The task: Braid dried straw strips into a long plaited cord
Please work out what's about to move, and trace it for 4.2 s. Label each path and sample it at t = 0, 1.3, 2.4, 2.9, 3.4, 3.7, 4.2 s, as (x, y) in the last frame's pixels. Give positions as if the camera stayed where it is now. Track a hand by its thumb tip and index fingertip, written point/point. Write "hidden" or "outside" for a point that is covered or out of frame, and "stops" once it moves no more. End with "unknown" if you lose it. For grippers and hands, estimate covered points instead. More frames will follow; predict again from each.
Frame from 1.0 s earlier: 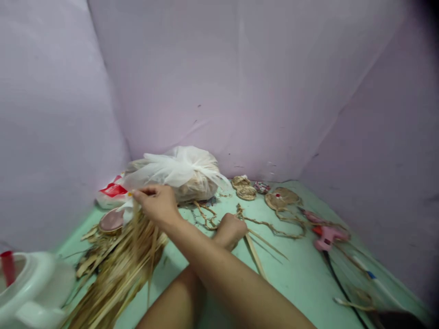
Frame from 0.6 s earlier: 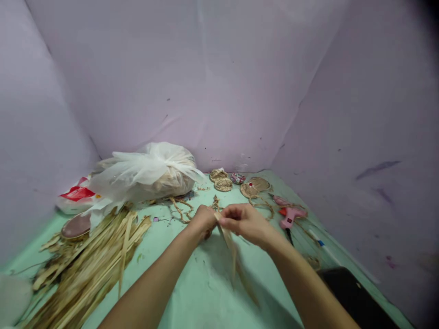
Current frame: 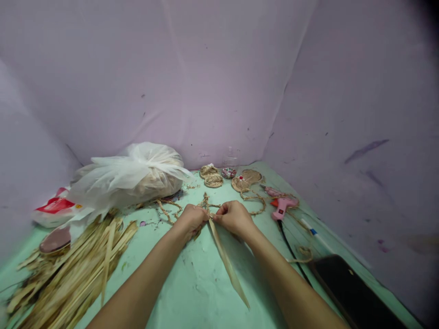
wide dried straw strip: (226, 260) (215, 266) (201, 248) (193, 248) (196, 248) (198, 249) (193, 252)
left hand: (209, 219)/(206, 219) (210, 220)/(205, 218) (210, 217)/(207, 219) (202, 218)/(201, 222) (216, 222)/(216, 223) (206, 210)/(205, 202) (213, 217)/(212, 222)

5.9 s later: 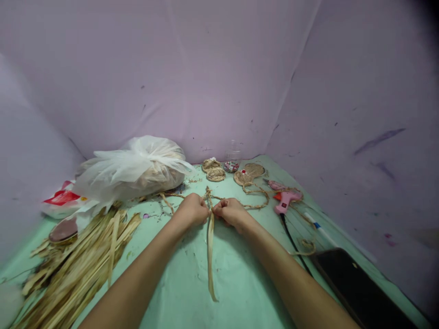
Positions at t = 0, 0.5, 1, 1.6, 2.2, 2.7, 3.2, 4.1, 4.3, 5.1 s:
wide dried straw strip: (211, 256) (221, 249) (232, 243) (233, 235) (234, 228) hidden hidden hidden hidden hidden
thin dried straw strip: (114, 245) (114, 245) (114, 245) (114, 245) (114, 245) (114, 245) (114, 245) (114, 245) (114, 245) (111, 269)
left hand: (207, 216)/(207, 219) (225, 233)/(225, 232) (215, 212)/(216, 216) (212, 218)/(209, 217) (212, 217)/(210, 218) (208, 218)/(208, 221) (222, 236)/(224, 233) (207, 219)/(208, 221) (207, 218)/(211, 221) (116, 227)/(109, 226)
right hand: (214, 213)/(214, 214) (217, 215)/(222, 214) (214, 212)/(215, 215) (217, 215)/(218, 217) (220, 206)/(215, 205) (214, 217)/(214, 218) (213, 217)/(215, 216) (214, 221)/(211, 219) (211, 216)/(211, 220) (209, 216)/(214, 219)

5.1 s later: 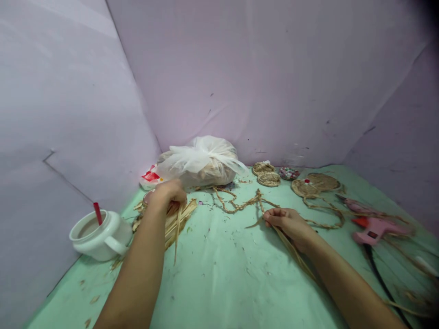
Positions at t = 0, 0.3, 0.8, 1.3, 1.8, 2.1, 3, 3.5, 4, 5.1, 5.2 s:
thin dried straw strip: (178, 233) (183, 243) (194, 263) stops
long pale straw strip: hidden hidden hidden hidden (162, 217) (165, 235) (169, 234) (172, 233) (169, 210) (246, 256) (246, 257)
short flat straw strip: hidden hidden hidden hidden hidden (180, 246) (169, 223) stops
left hand: (183, 203)/(180, 201) (180, 197)/(180, 199) (170, 203)/(171, 204) (174, 202)/(175, 204) (184, 194)/(183, 195) (196, 205)/(196, 206) (172, 210)/(173, 210) (180, 224)/(182, 222) (183, 195)/(181, 197) (262, 223)/(260, 220) (263, 222)/(261, 219)

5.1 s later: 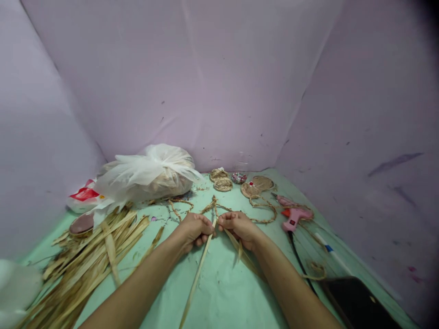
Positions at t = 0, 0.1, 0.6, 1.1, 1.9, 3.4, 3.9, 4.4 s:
long pale straw strip: (198, 272) (198, 273) (205, 276) (196, 275) (206, 279) (195, 283) (197, 285) (199, 288)
right hand: (217, 221)/(221, 227) (217, 220)/(221, 226) (216, 223)/(218, 227) (219, 227)/(218, 227) (217, 226)/(217, 227) (219, 234)/(216, 237) (218, 221)/(216, 224) (214, 225)/(215, 229)

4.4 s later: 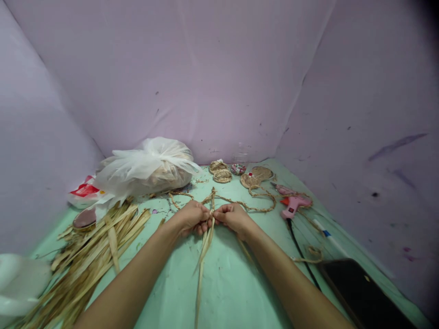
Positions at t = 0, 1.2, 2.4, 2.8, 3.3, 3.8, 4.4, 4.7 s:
long pale straw strip: (200, 273) (232, 273) (243, 246) (243, 246) hidden hidden hidden hidden
left hand: (213, 218)/(213, 225) (216, 217)/(209, 219) (215, 215)/(211, 219) (216, 218)/(213, 219) (215, 220)/(210, 218) (215, 221)/(214, 222) (217, 226)/(215, 227) (212, 228)/(212, 228)
right hand: (214, 215)/(215, 219) (217, 217)/(214, 217) (215, 217)/(216, 221) (219, 218)/(215, 220) (223, 221)/(220, 224) (221, 229)/(218, 233) (217, 221)/(217, 226) (215, 222)/(218, 227)

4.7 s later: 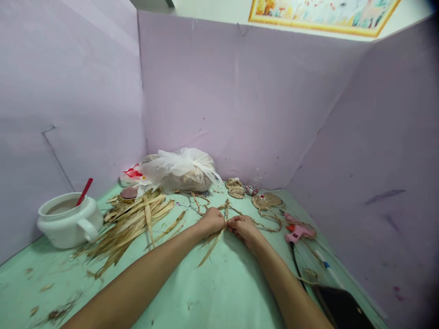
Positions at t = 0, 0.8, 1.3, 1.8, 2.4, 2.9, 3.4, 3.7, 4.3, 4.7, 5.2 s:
long pale straw strip: hidden hidden hidden hidden hidden (282, 261) (237, 256) (213, 253) (212, 260) (211, 261) (214, 257)
left hand: (225, 227)/(225, 226) (229, 238)/(230, 233) (231, 234)/(231, 236) (232, 229)/(231, 234) (232, 217)/(233, 218) (225, 224)/(225, 227) unknown
right hand: (228, 224)/(230, 227) (228, 222)/(230, 224) (228, 222)/(227, 222) (229, 219)/(228, 220) (231, 215)/(233, 220) (236, 225)/(232, 227) (226, 234)/(222, 235) (230, 232)/(230, 238) (230, 225)/(229, 228) (230, 225)/(229, 226) (230, 222)/(232, 226)

